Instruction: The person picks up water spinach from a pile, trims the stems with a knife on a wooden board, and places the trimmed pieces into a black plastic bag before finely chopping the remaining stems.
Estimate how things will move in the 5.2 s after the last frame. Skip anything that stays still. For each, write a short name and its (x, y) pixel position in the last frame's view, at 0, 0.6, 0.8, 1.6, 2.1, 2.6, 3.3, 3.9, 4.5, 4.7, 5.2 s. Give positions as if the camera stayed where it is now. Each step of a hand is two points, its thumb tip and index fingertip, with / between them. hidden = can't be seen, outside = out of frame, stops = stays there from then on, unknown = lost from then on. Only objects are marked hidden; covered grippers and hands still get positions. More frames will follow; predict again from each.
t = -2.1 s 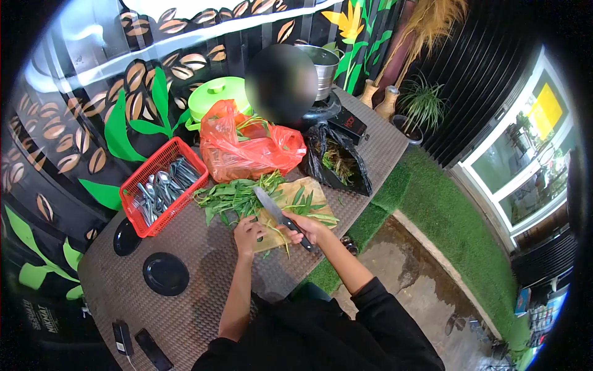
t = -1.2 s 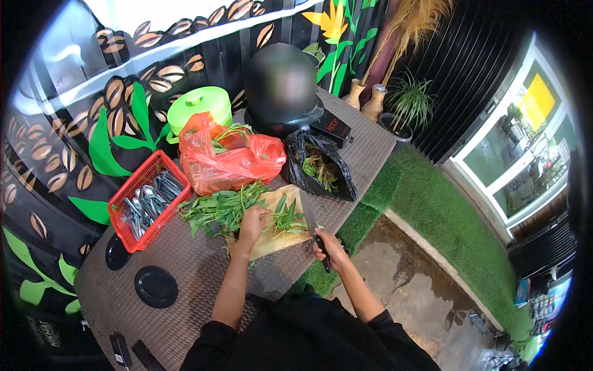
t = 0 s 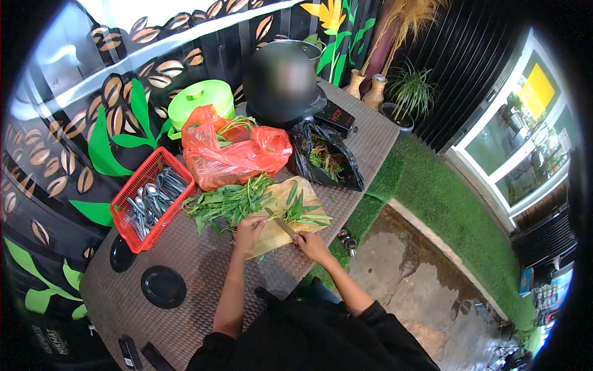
black-handled kitchen knife: (291, 232) (293, 224) (289, 229) (282, 230) (297, 224) (301, 231) (340, 198) (335, 202) (306, 223) (298, 222) (300, 239)
left hand: (267, 220)/(267, 214) (271, 226)/(270, 221) (272, 225)/(272, 222) (275, 225)/(273, 222) (277, 222)/(274, 215) (282, 218)/(281, 215) (324, 163)/(322, 159) (302, 189)/(300, 184) (272, 230)/(269, 222) (276, 224)/(273, 218) (277, 227)/(275, 219)
right hand: (296, 234)/(297, 238) (299, 231)/(303, 231) (296, 238)/(302, 236) (288, 242)/(293, 239) (303, 232)/(307, 231) (308, 240)/(311, 238) (343, 199)/(341, 205) (338, 207)/(341, 211) (305, 237)/(312, 240) (300, 235)/(307, 236) (305, 250)/(310, 249)

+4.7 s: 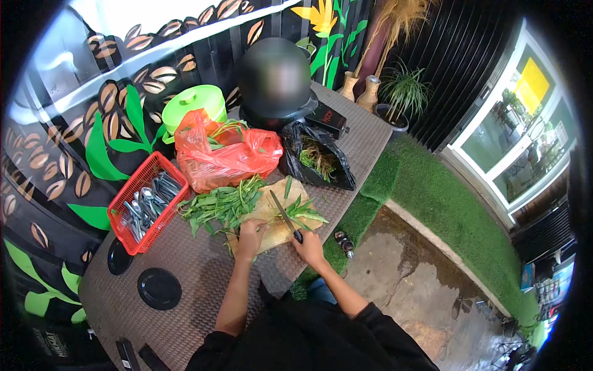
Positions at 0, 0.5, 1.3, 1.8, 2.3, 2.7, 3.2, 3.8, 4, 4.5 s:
black-handled kitchen knife: (289, 223) (291, 239) (318, 234) (313, 234) (315, 234) (317, 234) (321, 229) (304, 237) (304, 238) (308, 225)
bunch of water spinach stems: (261, 225) (264, 226) (264, 226) (264, 227) (264, 227) (264, 227) (264, 227) (264, 227) (270, 225) (291, 217)
bunch of leafy water spinach tops: (299, 211) (299, 211) (293, 206) (259, 195) hidden hidden hidden hidden hidden hidden
single narrow water spinach leaf: (288, 187) (288, 187) (288, 187) (288, 187) (288, 187) (268, 192) hidden hidden hidden hidden
left hand: (268, 225)/(265, 219) (268, 227)/(267, 220) (285, 207)/(287, 202) (253, 202)/(252, 192) (278, 207)/(278, 205) (260, 198)/(262, 199) (296, 201)/(298, 202) (260, 214)/(262, 209) (271, 225)/(270, 221) (292, 215)/(292, 213)
right hand: (292, 235)/(299, 236) (297, 250)/(302, 249) (318, 244)/(318, 250) (313, 244)/(316, 250) (315, 245)/(316, 250) (318, 246)/(318, 251) (321, 239)/(322, 245) (306, 247)/(309, 253) (305, 250)/(308, 254) (309, 234)/(316, 234)

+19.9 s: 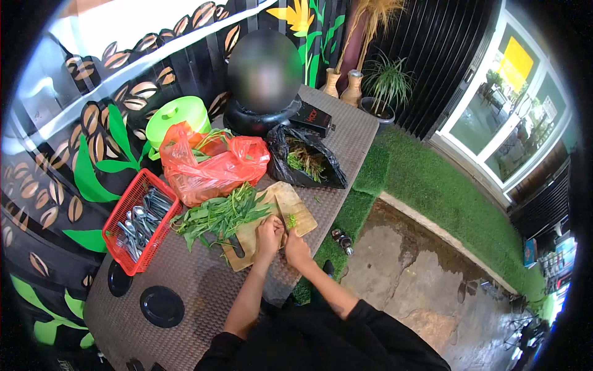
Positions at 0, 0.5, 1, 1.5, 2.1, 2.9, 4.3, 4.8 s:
black-handled kitchen knife: (284, 224) (286, 224) (282, 230) (283, 230) (287, 227) (293, 228) (276, 236) (265, 241)
left hand: (281, 225)/(280, 221) (281, 229)/(281, 226) (278, 225)/(273, 216) (278, 226)/(273, 222) (282, 226)/(280, 221) (285, 224)/(283, 219) (238, 228)/(235, 226) (230, 209)/(231, 206)
right hand: (285, 233)/(293, 233) (289, 234)/(297, 232) (283, 240)/(292, 240) (284, 240)/(293, 239) (289, 235)/(297, 234) (296, 236)/(302, 236) (282, 246)/(288, 245) (269, 246)/(275, 246)

